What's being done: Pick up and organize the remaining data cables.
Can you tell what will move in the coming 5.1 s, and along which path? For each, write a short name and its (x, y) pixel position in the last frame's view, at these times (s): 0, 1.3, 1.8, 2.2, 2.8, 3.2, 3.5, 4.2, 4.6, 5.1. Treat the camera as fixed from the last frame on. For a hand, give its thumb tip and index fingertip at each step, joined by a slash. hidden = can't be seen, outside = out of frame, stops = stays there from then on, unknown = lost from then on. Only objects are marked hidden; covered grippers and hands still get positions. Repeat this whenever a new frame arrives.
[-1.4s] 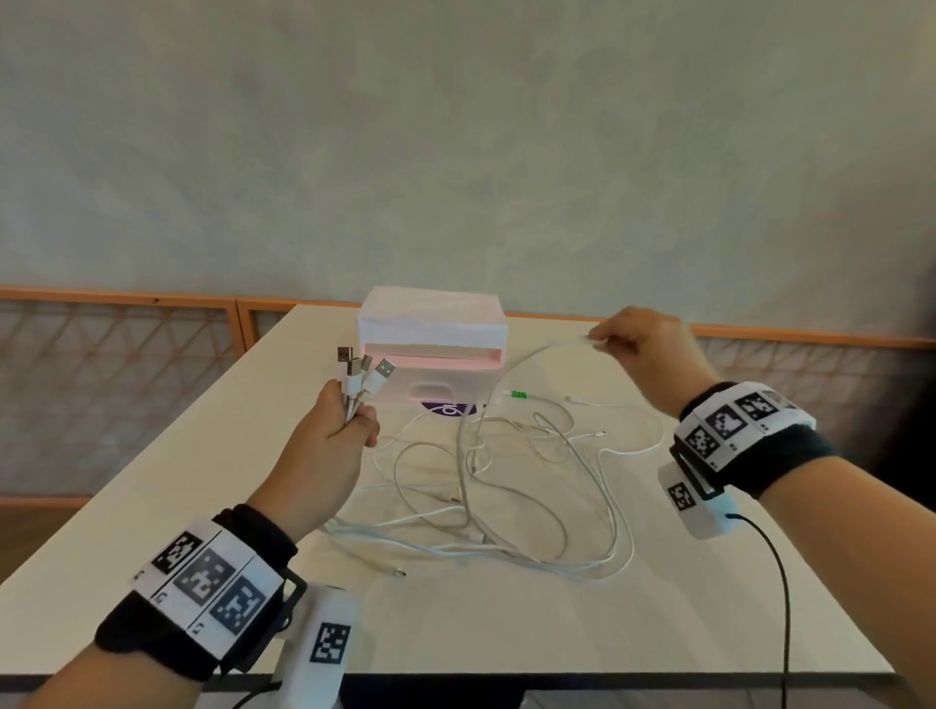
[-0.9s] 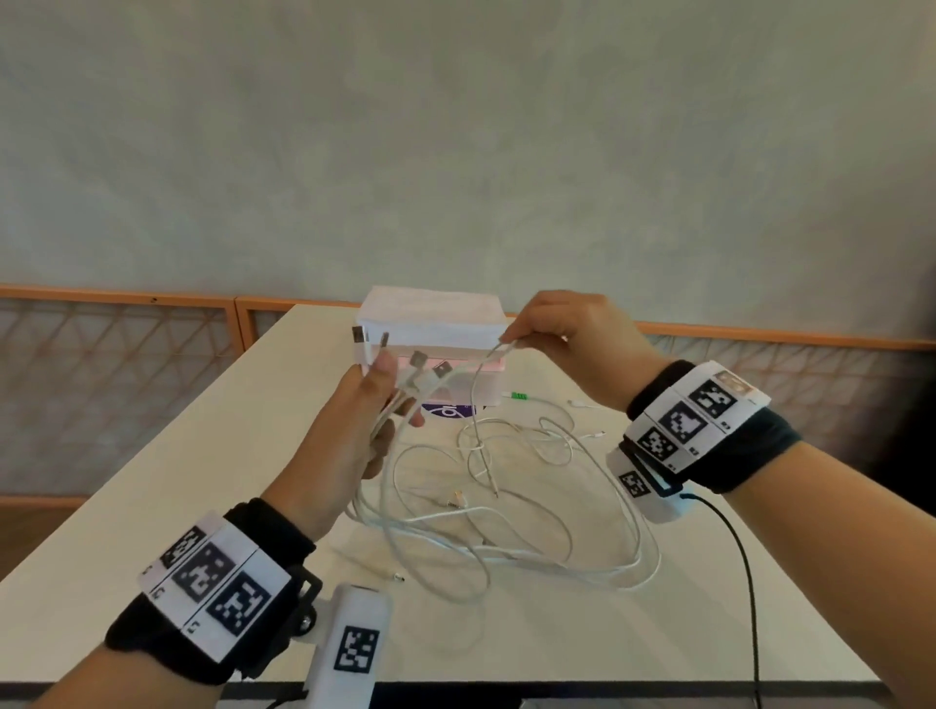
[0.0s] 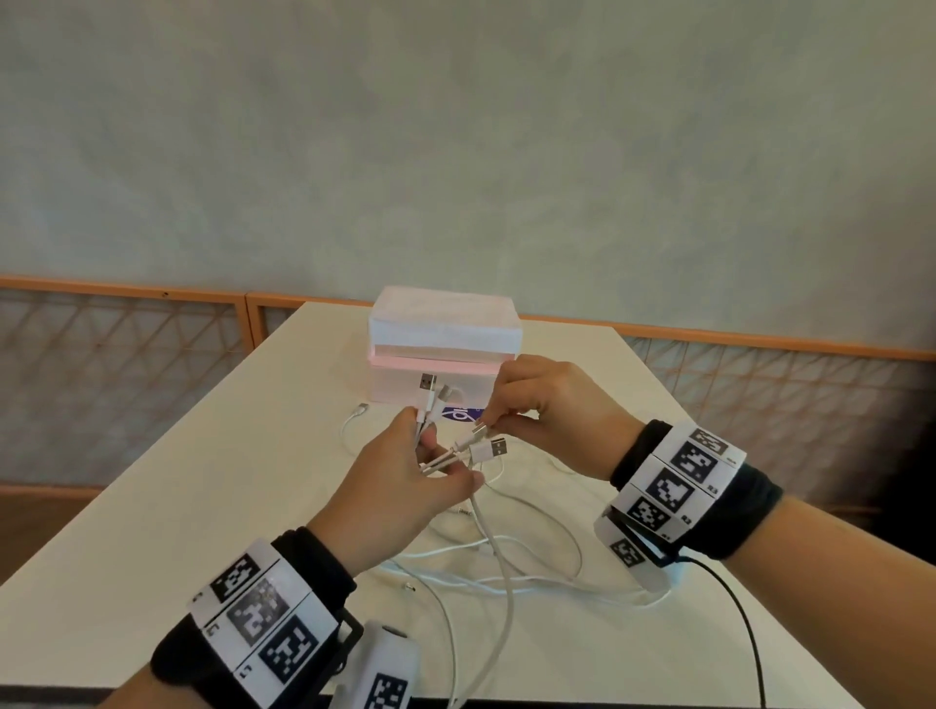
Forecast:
bundle of white data cables: (461, 534) (431, 551) (406, 473) (461, 443) (453, 527) (456, 526) (447, 494) (480, 449) (470, 457) (448, 549)
white data cable: hidden hidden hidden hidden hidden hidden hidden (531, 545) (531, 545) (501, 479)
left hand: (479, 463)/(431, 448) (366, 375)/(383, 408) (305, 344)/(325, 380) (345, 336)/(366, 371) (372, 357)/(389, 391) (396, 350)/(415, 388) (396, 360)/(415, 399) (345, 338)/(368, 376) (353, 366)/(373, 400) (372, 412)/(386, 443)
right hand: (488, 421)/(483, 424) (543, 446)/(545, 400) (471, 477)/(489, 483) (554, 437)/(600, 439) (524, 483)/(522, 475) (502, 555)/(490, 511) (500, 504)/(503, 514) (648, 448)/(650, 455) (655, 428)/(656, 444) (546, 429)/(539, 436)

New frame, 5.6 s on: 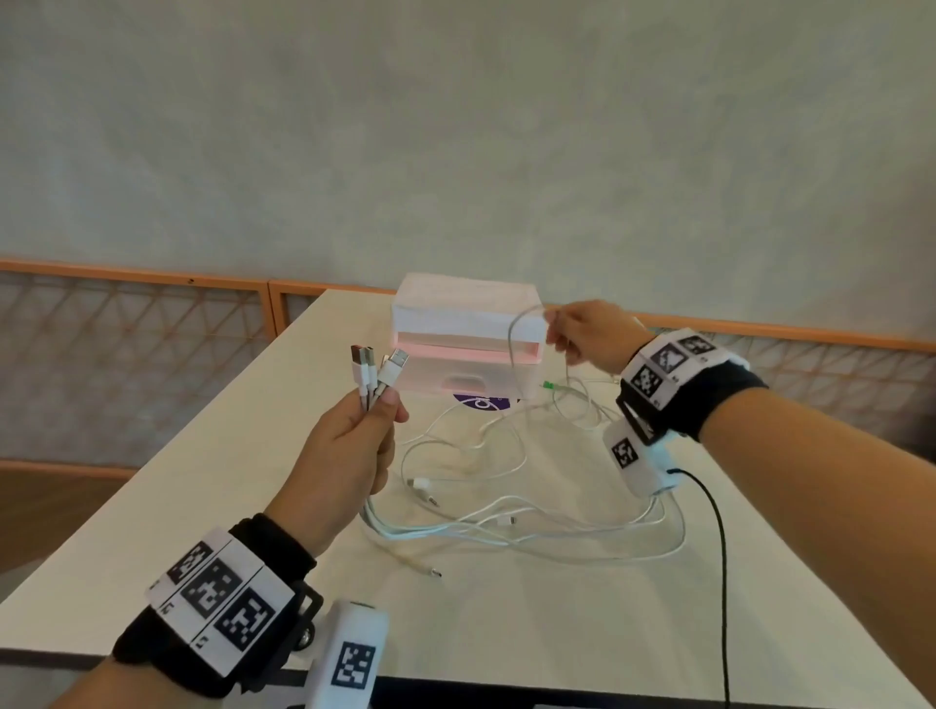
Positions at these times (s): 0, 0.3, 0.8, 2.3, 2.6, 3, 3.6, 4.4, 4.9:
bundle of white data cables: (461, 526) (463, 527) (471, 528) (460, 499) (471, 492) (518, 490) (510, 487) (489, 490) (480, 485)
white data cable: (515, 380) (531, 330) (572, 368) (570, 393) (584, 377) (579, 351) (575, 268) (477, 366) (495, 306)
left hand: (386, 392)/(400, 424) (388, 400)/(401, 432) (386, 413)/(398, 442) (387, 389)/(398, 416) (440, 376)/(402, 385) (501, 345)/(476, 344) (459, 360)/(452, 365) (436, 371)/(436, 375) (431, 358)/(426, 362)
right hand: (545, 309)/(550, 345) (596, 226)/(572, 247) (599, 343)/(575, 338) (581, 344)/(581, 354) (559, 317)/(568, 327) (545, 293)/(546, 305) (632, 247)/(626, 253) (476, 373)/(467, 347) (529, 276)/(530, 305)

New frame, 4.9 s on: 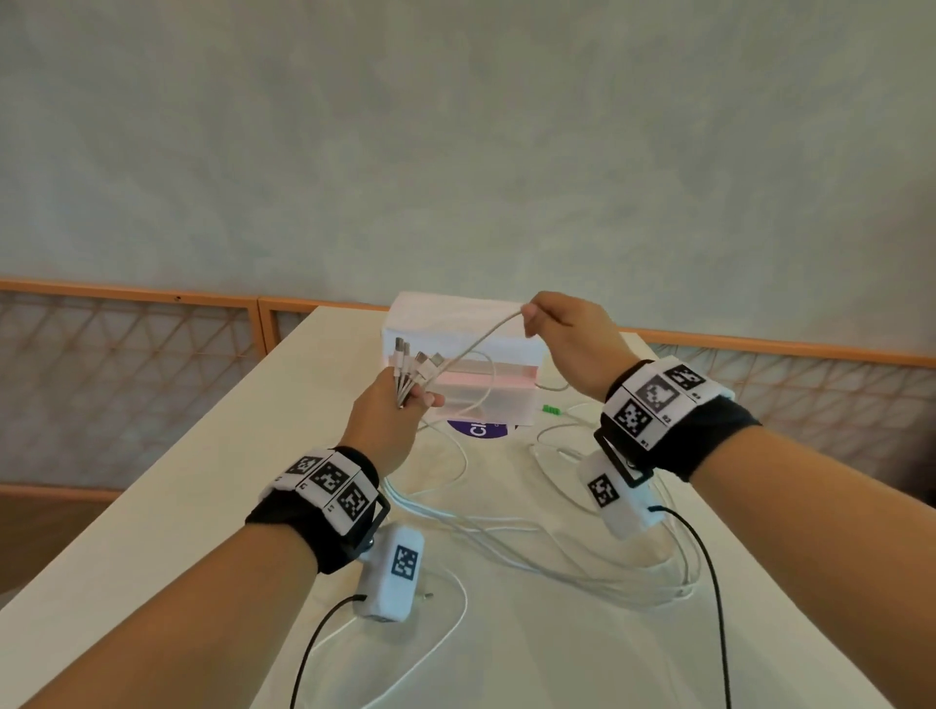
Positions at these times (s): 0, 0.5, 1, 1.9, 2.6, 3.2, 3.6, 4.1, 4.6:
bundle of white data cables: (475, 529) (479, 521) (454, 525) (451, 521) (411, 510) (401, 545) (384, 521) (361, 504) (394, 519)
white data cable: (490, 336) (533, 306) (502, 326) (483, 493) (495, 399) (499, 377) hidden hidden hidden
thin white cable: (456, 621) (456, 621) (456, 621) (456, 621) (456, 621) (456, 621) (456, 621) (410, 644) (435, 559)
left hand: (422, 389)/(416, 393) (397, 359)/(391, 378) (418, 361)/(436, 374) (420, 349)/(437, 375) (313, 300)/(321, 346) (306, 335)/(310, 378) (318, 352)/(329, 383) (310, 368)/(324, 391) (343, 372)/(350, 402)
right hand: (527, 302)/(527, 332) (579, 294)/(562, 311) (534, 337)/(514, 339) (476, 476)/(483, 507) (606, 381)/(606, 409) (647, 324)/(630, 326) (458, 523)/(442, 524) (402, 567)/(397, 558) (439, 472)/(428, 478)

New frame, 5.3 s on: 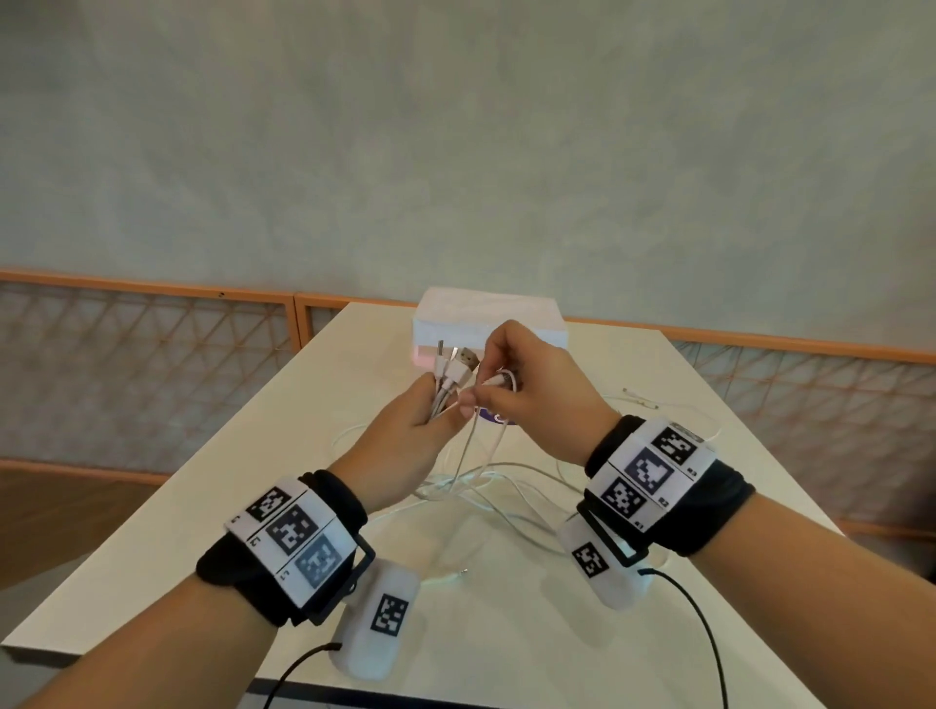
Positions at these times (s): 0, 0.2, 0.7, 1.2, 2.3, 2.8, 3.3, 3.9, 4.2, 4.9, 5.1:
bundle of white data cables: (475, 490) (473, 488) (476, 488) (472, 489) (450, 479) (454, 485) (441, 496) (398, 497) (372, 494) (385, 487) (413, 488)
thin white cable: (480, 439) (486, 437) (489, 444) (483, 453) (509, 391) (551, 402) hidden hidden hidden hidden hidden
white USB cable: hidden hidden hidden hidden (421, 430) (421, 430) (421, 430) (421, 430) (421, 430) (392, 414) (378, 419)
left hand: (476, 393)/(458, 408) (458, 389)/(459, 403) (470, 405)/(471, 409) (465, 388)/(474, 410) (357, 298)/(356, 335) (353, 317)/(340, 361) (338, 346)/(331, 377) (340, 379)/(332, 408) (330, 388)/(325, 413) (338, 375)/(330, 405) (356, 362)/(370, 381)
right hand: (464, 389)/(487, 369) (478, 379)/(499, 351) (461, 394)/(467, 347) (491, 378)/(456, 348) (638, 371)/(616, 385) (665, 371)/(681, 409) (663, 457)/(645, 452) (431, 398)/(444, 396) (387, 437)/(375, 411) (406, 404)/(399, 407) (430, 368)/(408, 367)

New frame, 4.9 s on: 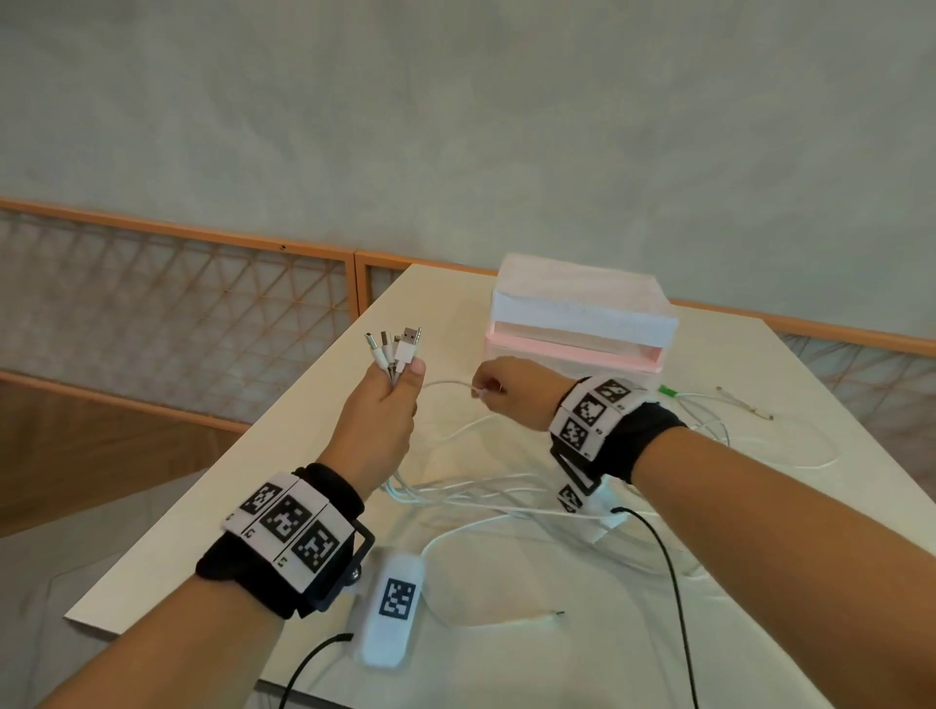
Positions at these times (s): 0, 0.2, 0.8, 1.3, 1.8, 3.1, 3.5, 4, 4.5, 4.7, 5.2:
bundle of white data cables: (468, 494) (504, 503) (608, 537) (598, 521) (579, 520) (589, 525) (582, 524) (583, 522) (584, 519) (580, 521) (538, 410)
white USB cable: (471, 402) (466, 416) (620, 454) (655, 441) (629, 496) (643, 409) (686, 369) hidden hidden hidden hidden
left hand: (419, 356)/(409, 391) (444, 344)/(459, 369) (581, 338)/(614, 361) (604, 330)/(622, 371) (544, 305)/(572, 330) (484, 289)/(507, 310) (468, 279)/(495, 300) (461, 299)/(484, 319) (470, 290)/(491, 316) (511, 287)/(525, 327) (409, 229)/(412, 269)
right hand: (484, 390)/(475, 392) (526, 356)/(499, 351) (654, 317)/(656, 294) (641, 319)/(661, 274) (611, 432)/(609, 460) (877, 288)/(871, 259) (891, 325)/(887, 282) (809, 383)/(823, 367) (782, 461)/(764, 456) (594, 445)/(578, 368) (658, 428)/(668, 423)

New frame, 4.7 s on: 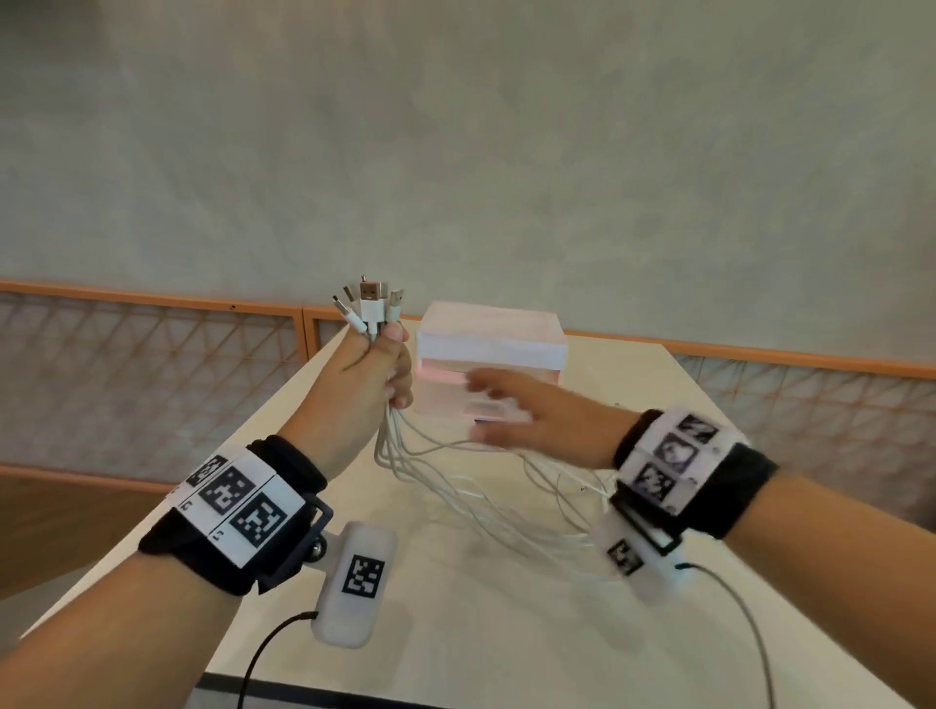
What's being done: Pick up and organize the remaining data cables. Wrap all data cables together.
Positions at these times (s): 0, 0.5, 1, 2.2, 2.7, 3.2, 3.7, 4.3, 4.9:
bundle of white data cables: (453, 490) (431, 416) (471, 399) (480, 448) (465, 449) (511, 485) (472, 392) (449, 382) (396, 412)
left hand: (394, 323)/(403, 350) (314, 286)/(315, 314) (311, 267)/(317, 296) (338, 316)/(341, 340) (349, 328)/(364, 327) (537, 441)/(518, 415) (463, 345)/(473, 327) (407, 323)/(414, 315) (336, 330)/(340, 334)
right hand: (465, 434)/(463, 382) (537, 428)/(550, 426) (633, 408)/(661, 421) (652, 473)/(664, 473) (637, 419)/(638, 427) (533, 424)/(552, 431) (605, 408)/(629, 417) (629, 429)/(654, 435) (663, 421)/(663, 452)

